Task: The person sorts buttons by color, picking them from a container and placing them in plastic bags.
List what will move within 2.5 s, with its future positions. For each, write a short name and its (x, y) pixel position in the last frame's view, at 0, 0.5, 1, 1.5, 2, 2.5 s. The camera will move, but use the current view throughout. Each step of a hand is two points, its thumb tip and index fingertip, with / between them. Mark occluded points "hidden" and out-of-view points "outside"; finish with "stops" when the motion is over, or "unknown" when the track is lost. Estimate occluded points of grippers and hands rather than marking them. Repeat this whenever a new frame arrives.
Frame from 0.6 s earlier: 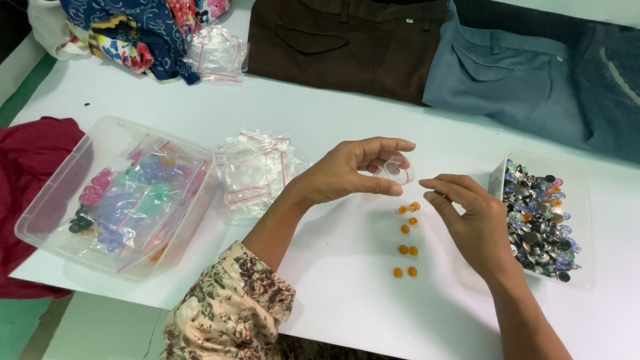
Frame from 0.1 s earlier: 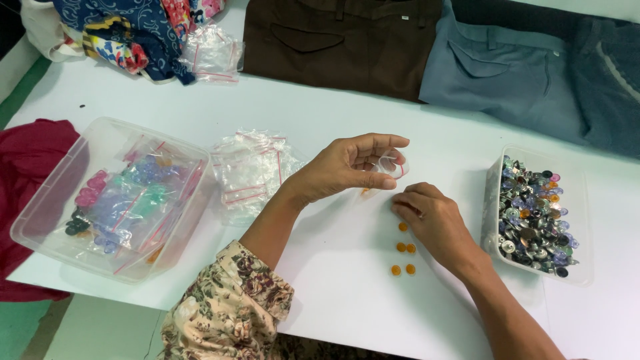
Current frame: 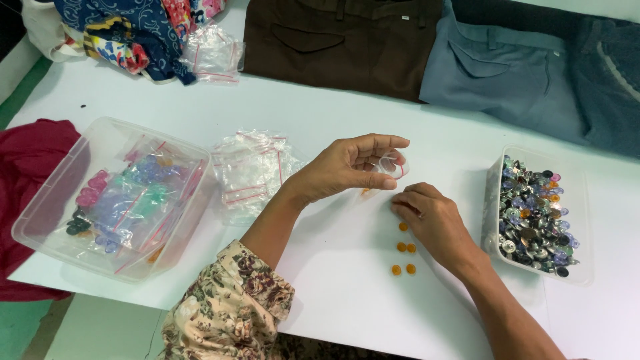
small clear zip bag: (387, 168) (400, 190) (383, 166) (385, 168) (403, 195) (393, 174)
pair of orange buttons: (418, 196) (431, 186) hidden hidden hidden hidden
pair of orange buttons: (403, 227) (403, 227) (403, 227) (417, 212) (432, 194) hidden
left hand: (396, 191)/(407, 145) (409, 213)/(423, 169) (393, 188)/(404, 144) (393, 189)/(405, 147) (412, 213)/(430, 176) (400, 190)/(416, 154)
right hand: (397, 207)/(396, 199) (430, 189)/(430, 176) (414, 218)/(412, 202) (402, 228)/(398, 219) (429, 200)/(427, 188) (411, 243)/(406, 239)

